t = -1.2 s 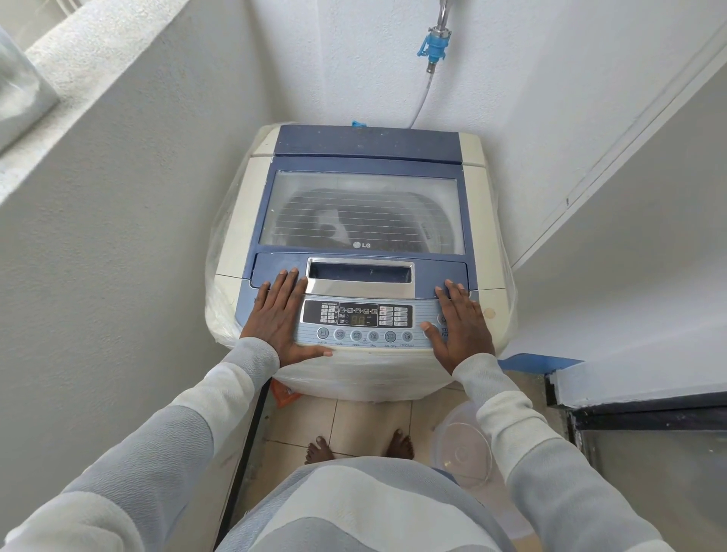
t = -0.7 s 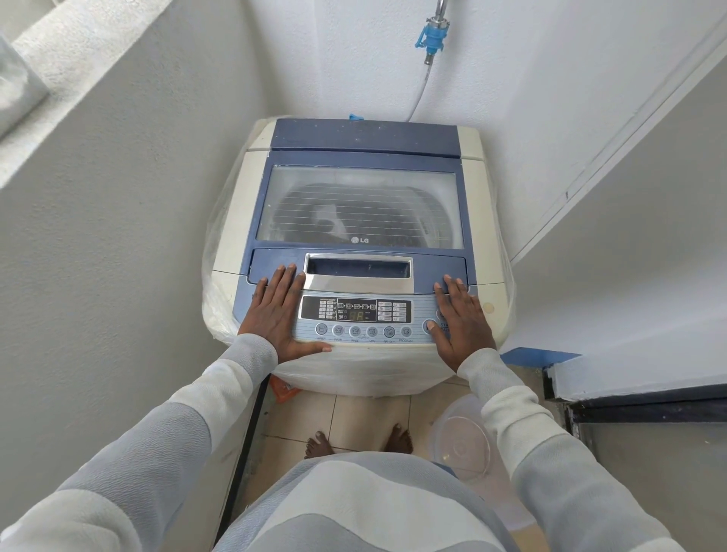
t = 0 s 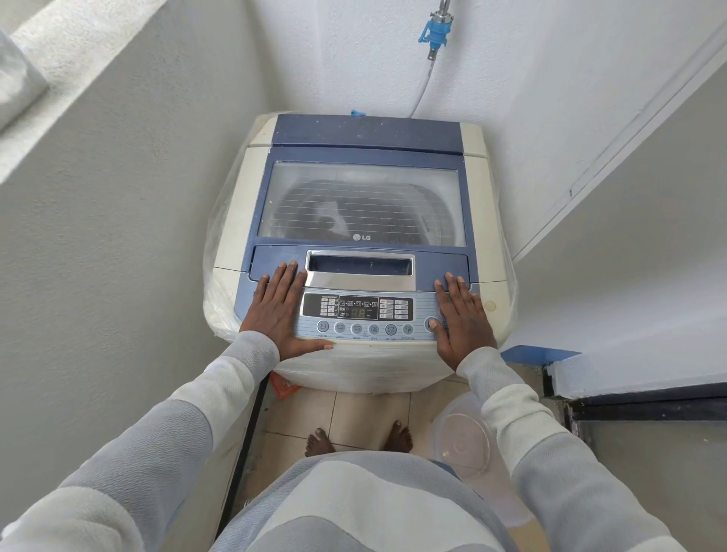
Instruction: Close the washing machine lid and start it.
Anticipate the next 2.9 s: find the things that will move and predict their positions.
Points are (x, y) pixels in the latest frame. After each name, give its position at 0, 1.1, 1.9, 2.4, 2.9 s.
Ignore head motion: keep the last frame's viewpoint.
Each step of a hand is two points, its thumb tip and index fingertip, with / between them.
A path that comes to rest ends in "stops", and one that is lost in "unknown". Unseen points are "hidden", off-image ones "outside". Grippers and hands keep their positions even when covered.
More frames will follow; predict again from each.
left hand: (333, 343)/(302, 273) (333, 341)/(302, 273) (333, 342)/(302, 274) (335, 342)/(302, 273) (334, 328)/(301, 286)

